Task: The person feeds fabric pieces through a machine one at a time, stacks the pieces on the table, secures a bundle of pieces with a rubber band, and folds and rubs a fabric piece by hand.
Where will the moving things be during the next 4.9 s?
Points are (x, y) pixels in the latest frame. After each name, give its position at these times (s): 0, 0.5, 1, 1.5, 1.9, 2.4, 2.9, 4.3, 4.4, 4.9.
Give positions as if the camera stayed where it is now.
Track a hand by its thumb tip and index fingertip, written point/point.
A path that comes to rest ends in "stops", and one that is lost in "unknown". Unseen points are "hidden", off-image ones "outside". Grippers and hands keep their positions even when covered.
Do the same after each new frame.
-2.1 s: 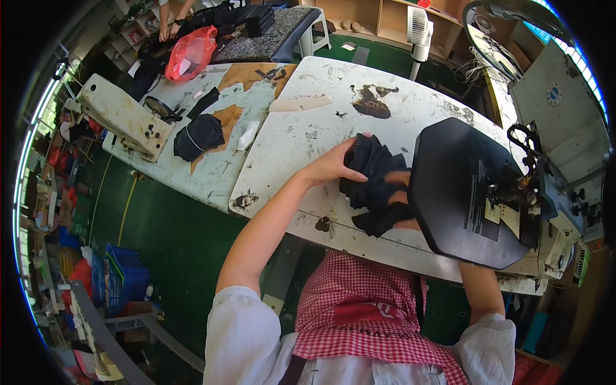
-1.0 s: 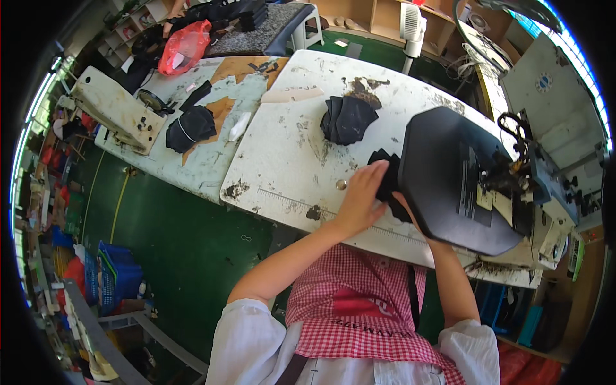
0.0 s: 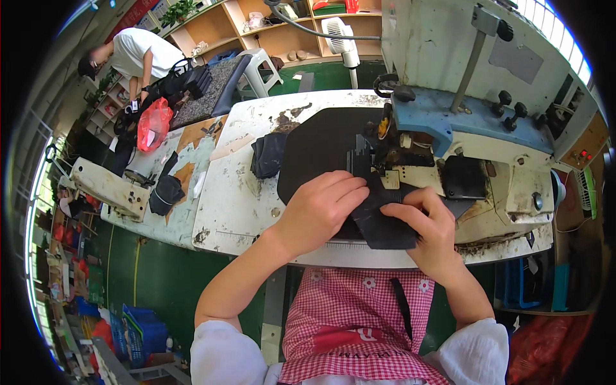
black fabric piece: (383, 218) (382, 212) (379, 209) (375, 195) (370, 188) (369, 177) (366, 162) (238, 210) stops
left hand: (341, 209)/(363, 190) (344, 208)/(369, 181) (340, 210)/(368, 176) (343, 215)/(370, 178) (344, 216)/(373, 183) (342, 199)/(369, 184) (340, 183)/(367, 171) (283, 248)/(286, 228) (327, 250)/(332, 235) (366, 294)/(390, 289)
right hand: (404, 231)/(387, 207) (395, 229)/(386, 195) (406, 229)/(386, 196) (404, 226)/(389, 198) (395, 225)/(389, 200) (383, 235)/(386, 203) (377, 237)/(381, 203) (342, 225)/(339, 218) (347, 229)/(344, 222) (395, 241)/(390, 221)

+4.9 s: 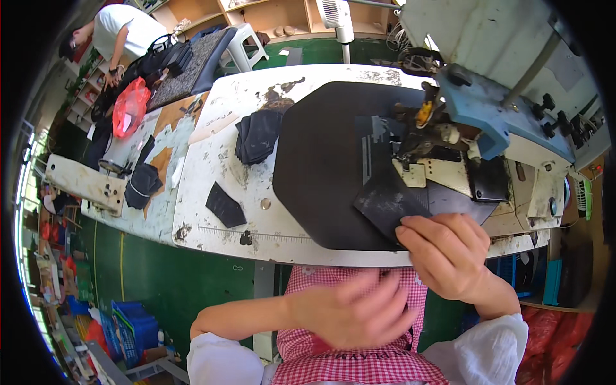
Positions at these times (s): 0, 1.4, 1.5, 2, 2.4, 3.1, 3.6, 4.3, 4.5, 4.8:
black fabric piece: (390, 204) (405, 197) (403, 191) (394, 170) (387, 153) (380, 134) (361, 101) (239, 191) stops
left hand: (382, 306)/(412, 303) (354, 215)/(389, 171) (355, 215)/(393, 171) (354, 208)/(392, 181) (356, 183)/(384, 166) (352, 169)/(381, 147) (337, 126)/(359, 108) (365, 223)/(387, 184) (356, 218)/(383, 188) (354, 212)/(386, 177)
right hand: (419, 248)/(417, 227) (429, 227)/(413, 193) (426, 227)/(414, 194) (414, 222)/(413, 197) (346, 260)/(333, 251) (333, 231)/(324, 222) (336, 244)/(326, 233) (412, 231)/(404, 205) (416, 242)/(408, 212) (411, 237)/(406, 203)

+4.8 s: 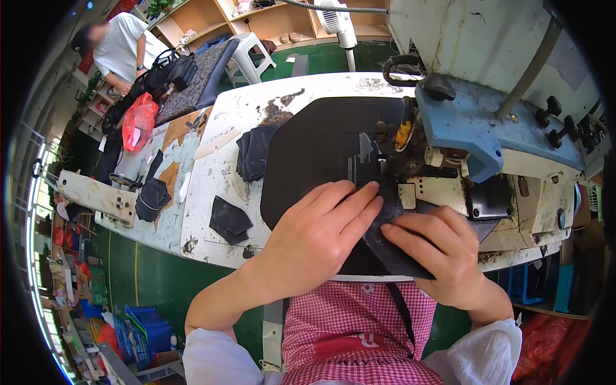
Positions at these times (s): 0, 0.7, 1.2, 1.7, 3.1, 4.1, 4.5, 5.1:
black fabric piece: (391, 233) (388, 228) (387, 217) (380, 197) (372, 155) (337, 201) (257, 203) (223, 214)
left hand: (343, 233)/(374, 198) (349, 224)/(377, 189) (346, 236)/(383, 204) (343, 223)/(380, 208) (340, 184)/(372, 164) (313, 247)/(316, 235) (225, 211)/(231, 198) (331, 255)/(335, 242)
right hand: (402, 258)/(393, 226) (411, 256)/(403, 234) (398, 258)/(402, 230) (386, 259)/(398, 231) (384, 263)/(395, 222) (367, 235)/(357, 219) (350, 287)/(324, 265) (393, 251)/(386, 239)

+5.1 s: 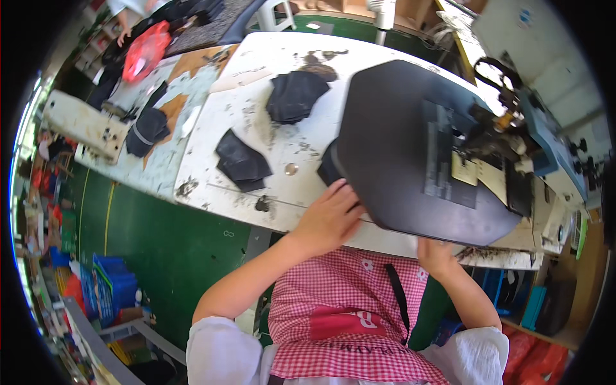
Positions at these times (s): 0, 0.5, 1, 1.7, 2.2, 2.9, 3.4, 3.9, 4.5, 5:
black fabric piece: hidden (396, 318) (462, 206) (459, 197) (457, 190) (453, 160) (451, 146) (447, 127) (433, 95) (251, 158)
left hand: (352, 221)/(358, 208) (368, 251)/(377, 227) (400, 198)/(448, 172) (409, 185)/(447, 169) (405, 198)/(445, 175) (399, 189)/(446, 171) (400, 166)/(443, 158) (404, 153)/(441, 142) (398, 117)/(422, 104) (342, 251)/(355, 235)
right hand: (414, 227)/(411, 214) (424, 328)/(418, 327) (464, 224)/(462, 190) (464, 222)/(463, 190) (459, 225)/(463, 188) (449, 220)/(460, 191) (446, 231)/(461, 208) (358, 212)/(353, 201) (363, 211)/(358, 201) (375, 218)/(369, 208)

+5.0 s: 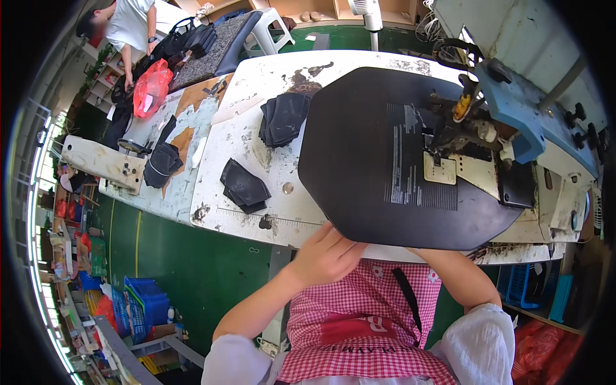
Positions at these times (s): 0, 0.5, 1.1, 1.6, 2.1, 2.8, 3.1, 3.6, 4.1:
black fabric piece: hidden (422, 207) (428, 206) (422, 212) (422, 207) (423, 208) (423, 208) (424, 196) (422, 178)
left hand: (346, 260)/(356, 244) (373, 229)/(394, 200) (380, 192)/(416, 162) (378, 188)/(416, 159) (378, 187)/(418, 157) (378, 191)/(418, 158) (379, 189)/(417, 158) (381, 190)/(416, 150) (378, 202)/(423, 167)
right hand: (371, 226)/(365, 217) (433, 230)/(420, 198) (440, 233)/(431, 194) (440, 231)/(426, 192) (440, 226)/(435, 186) (442, 230)/(435, 187) (443, 231)/(436, 188) (448, 231)/(439, 186) (447, 227)/(438, 185)

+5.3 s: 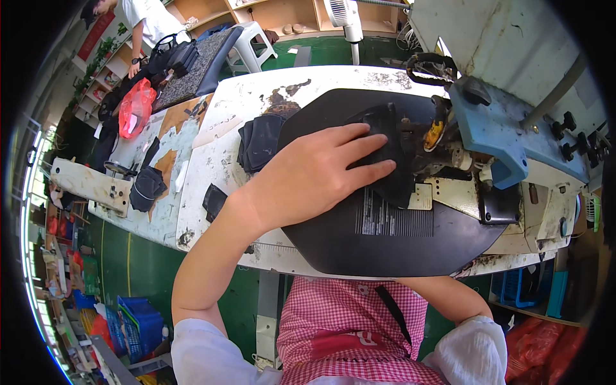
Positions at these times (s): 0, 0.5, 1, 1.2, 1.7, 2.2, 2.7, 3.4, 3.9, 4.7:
black fabric piece: (389, 156) (378, 128) (224, 210) stops
black fabric piece: hidden hidden hidden hidden (399, 232) (403, 237) (406, 240) (403, 235) (402, 221) (390, 186)
left hand: (352, 183)/(388, 166) (350, 164)/(378, 141) (268, 250)/(268, 230) (338, 264)/(347, 249) (351, 236)/(383, 197) (354, 218)/(392, 186) (355, 220)/(395, 190) (355, 218)/(394, 185) (352, 217)/(391, 175) (354, 213)/(393, 195)
right hand: (337, 241)/(331, 228) (342, 239)/(332, 227) (353, 241)/(341, 231) (352, 245)/(339, 235) (410, 256)/(401, 225) (424, 252)/(408, 221) (413, 256)/(415, 220) (416, 255)/(412, 221) (429, 247)/(416, 215) (413, 243)/(414, 219)

